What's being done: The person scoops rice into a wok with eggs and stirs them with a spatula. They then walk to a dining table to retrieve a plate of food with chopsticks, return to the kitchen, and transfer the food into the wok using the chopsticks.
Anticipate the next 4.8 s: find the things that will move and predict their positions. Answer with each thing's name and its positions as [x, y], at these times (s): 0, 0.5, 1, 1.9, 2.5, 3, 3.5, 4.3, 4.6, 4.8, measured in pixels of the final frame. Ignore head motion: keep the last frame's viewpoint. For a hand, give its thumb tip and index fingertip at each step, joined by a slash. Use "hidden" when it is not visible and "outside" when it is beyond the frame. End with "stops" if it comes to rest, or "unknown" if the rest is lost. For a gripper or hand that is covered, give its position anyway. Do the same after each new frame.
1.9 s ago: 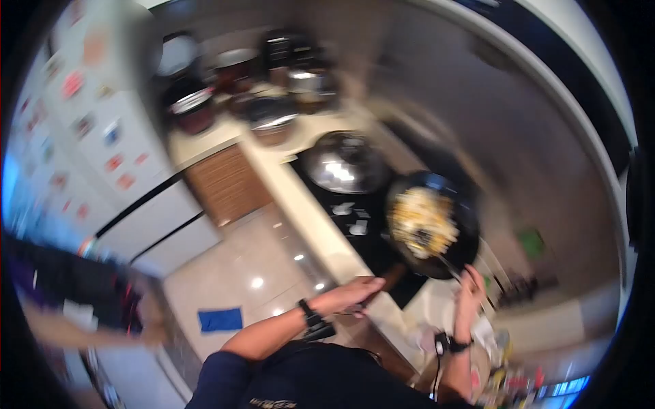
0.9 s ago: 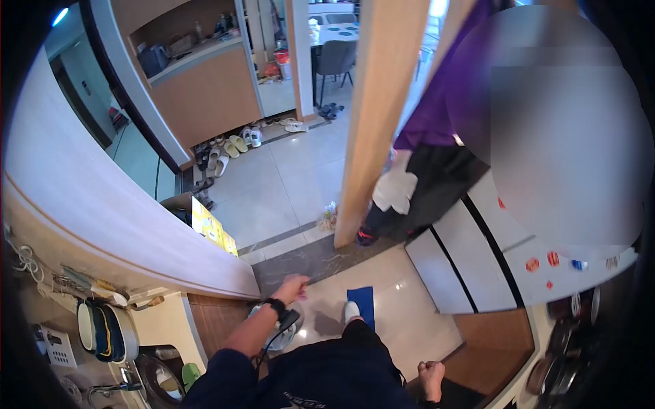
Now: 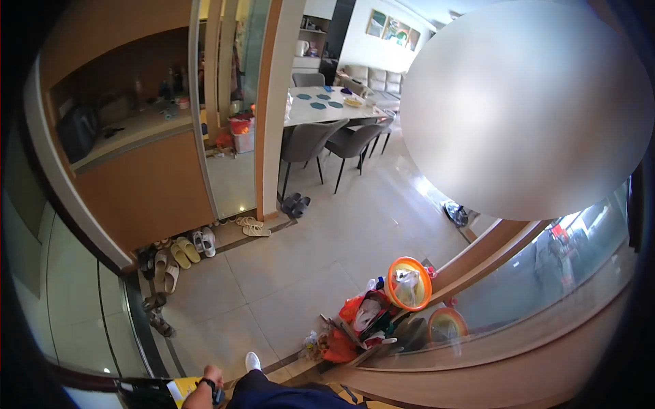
white bowl of stir-fried vegetables: [352, 102] [352, 102] [352, 102] [352, 102] [352, 102] [352, 102] [351, 100] [354, 100] [348, 107] [344, 117]
pair of brown wooden chopsticks: hidden hidden [355, 98] [355, 98] [355, 98] [353, 100] [359, 90] [373, 84] [363, 89] [352, 94]
left hand: [222, 374]/[223, 376] [282, 231]/[282, 234] [338, 138]/[340, 139] [354, 99]/[354, 100] [351, 111]/[350, 111] [353, 109]/[351, 110] [351, 103]/[350, 104] [352, 103]/[351, 104] [352, 114]/[348, 114] [353, 126]/[347, 127]
right hand: [347, 404]/[348, 406] [347, 334]/[346, 340] [387, 187]/[386, 191] [407, 157]/[406, 160] [374, 96]/[374, 99] [354, 96]/[355, 98] [359, 88]/[358, 89] [375, 80]/[373, 84] [364, 84]/[363, 89] [354, 88]/[353, 94]

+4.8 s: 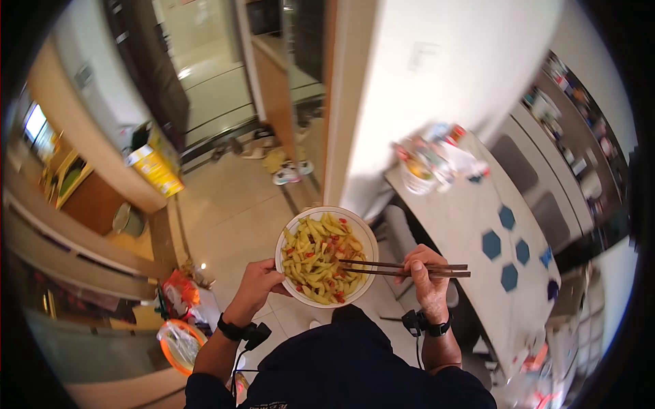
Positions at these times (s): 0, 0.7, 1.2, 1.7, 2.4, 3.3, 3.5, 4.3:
white bowl of stir-fried vegetables: [326, 257] [157, 207] [119, 198] [96, 208] [77, 228] [55, 252] [50, 255] [47, 264]
pair of brown wooden chopsticks: [405, 269] [174, 167] [125, 165] [92, 180] [69, 211] [50, 235] [45, 238] [40, 244]
left hand: [285, 273]/[295, 265] [148, 230]/[151, 225] [117, 217]/[118, 213] [96, 222]/[97, 221] [78, 236]/[79, 237] [56, 258]/[56, 258] [52, 260]/[52, 260] [49, 270]/[50, 270]
right hand: [416, 263]/[408, 270] [163, 159]/[169, 165] [116, 163]/[121, 166] [85, 181]/[88, 182] [63, 208]/[66, 209] [44, 230]/[46, 232] [39, 232]/[41, 234] [36, 243]/[38, 245]

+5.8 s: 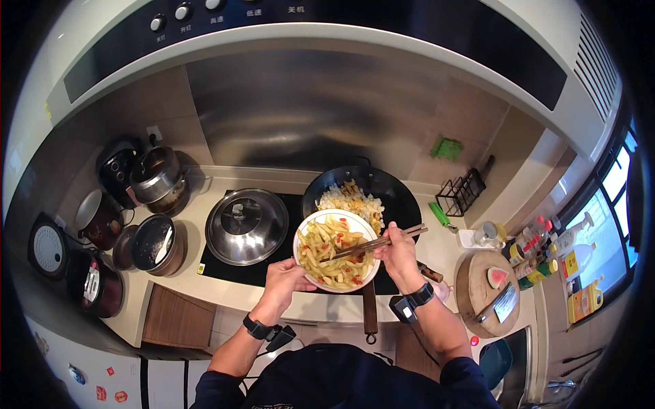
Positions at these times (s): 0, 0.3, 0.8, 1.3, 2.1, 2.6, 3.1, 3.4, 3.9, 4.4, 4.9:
white bowl of stir-fried vegetables: [337, 251] [331, 248] [328, 252] [324, 259] [338, 271] [337, 265] [338, 261] [337, 260] [337, 257] stops
pair of brown wooden chopsticks: [375, 243] [380, 239] [390, 229] [403, 206] [382, 249] [384, 257] [383, 251] [390, 238] [394, 233] [383, 246] [407, 222]
left hand: [306, 267]/[312, 264] [301, 267]/[307, 265] [298, 270]/[304, 268] [293, 278]/[300, 275] [306, 285]/[313, 284] [307, 285]/[313, 282] [310, 282]/[316, 277] [309, 280]/[315, 275] [308, 277]/[314, 274] [318, 277]/[324, 273] [313, 276]/[319, 273]
right hand: [394, 222]/[386, 234] [400, 215]/[393, 228] [413, 207]/[406, 219] [416, 190]/[408, 199] [401, 226]/[392, 239] [405, 232]/[398, 244] [398, 229]/[389, 242] [413, 215]/[405, 227] [412, 207]/[404, 222] [397, 224]/[390, 237] [426, 204]/[417, 215]

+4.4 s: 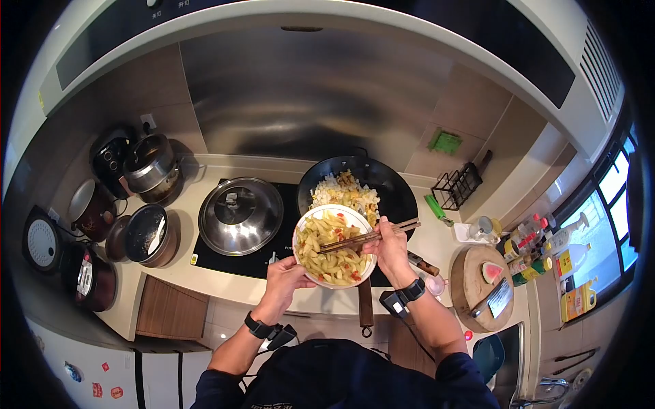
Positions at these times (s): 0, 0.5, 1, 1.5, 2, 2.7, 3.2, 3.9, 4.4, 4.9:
white bowl of stir-fried vegetables: [335, 246] [330, 246] [332, 248] [339, 252] [335, 245] [334, 243] [333, 241] [330, 248] [337, 259] [336, 261]
pair of brown wooden chopsticks: [370, 237] [394, 215] [372, 224] [386, 224] [388, 227] [390, 224] [397, 214] [403, 225] [397, 224] [384, 237]
left hand: [306, 265]/[313, 262] [302, 264]/[308, 262] [302, 267]/[308, 263] [307, 269]/[313, 266] [302, 265]/[310, 262] [303, 262]/[311, 258] [303, 260]/[309, 257] [298, 269]/[305, 263] [303, 278]/[309, 274] [304, 282]/[310, 278]
right hand: [384, 217]/[377, 229] [413, 198]/[404, 208] [379, 209]/[373, 221] [402, 204]/[394, 217] [400, 207]/[394, 220] [405, 203]/[397, 217] [416, 195]/[408, 207] [418, 203]/[410, 217] [411, 207]/[401, 219] [394, 220]/[387, 233]

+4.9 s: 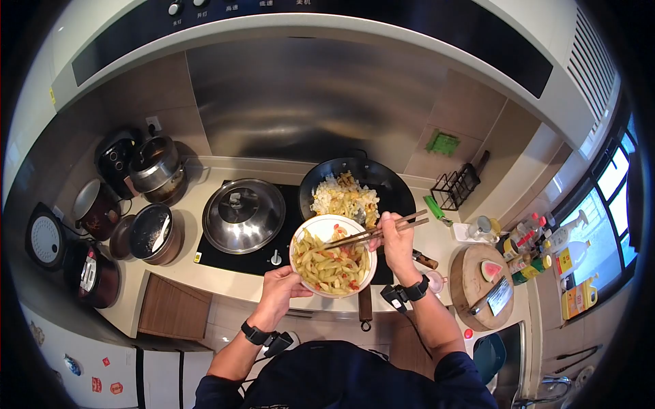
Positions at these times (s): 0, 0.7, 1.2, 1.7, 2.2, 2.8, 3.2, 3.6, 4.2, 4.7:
pair of brown wooden chopsticks: [377, 231] [388, 228] [408, 203] [390, 246] [382, 246] [379, 240] [409, 203] [383, 242] [387, 233] [401, 210]
right hand: [386, 216]/[380, 228] [405, 207]/[399, 219] [429, 191]/[417, 201] [396, 228]/[391, 243] [388, 230]/[381, 242] [400, 218]/[393, 229] [429, 192]/[419, 200] [391, 226]/[385, 238] [406, 216]/[398, 228] [423, 198]/[413, 207]

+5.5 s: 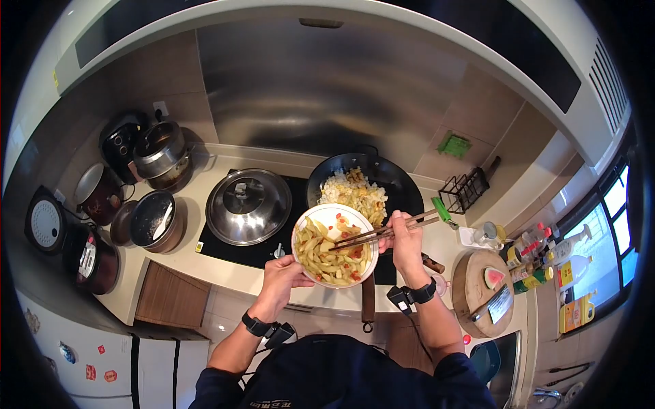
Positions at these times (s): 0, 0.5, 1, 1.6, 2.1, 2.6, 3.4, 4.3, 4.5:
pair of brown wooden chopsticks: [385, 231] [377, 235] [387, 228] [394, 237] [393, 235] [387, 236] [417, 206] [399, 243] [395, 247]
left hand: [305, 263]/[310, 260] [305, 264]/[311, 261] [303, 264]/[309, 262] [304, 261]/[310, 258] [307, 264]/[313, 261] [308, 266]/[314, 263] [302, 269]/[309, 265] [297, 274]/[304, 269] [296, 274]/[303, 269]
right hand: [399, 211]/[392, 225] [396, 213]/[387, 227] [410, 208]/[399, 220] [407, 217]/[399, 230] [403, 221]/[395, 231] [397, 220]/[390, 231] [435, 194]/[423, 203] [402, 226]/[397, 240] [392, 235]/[389, 246]

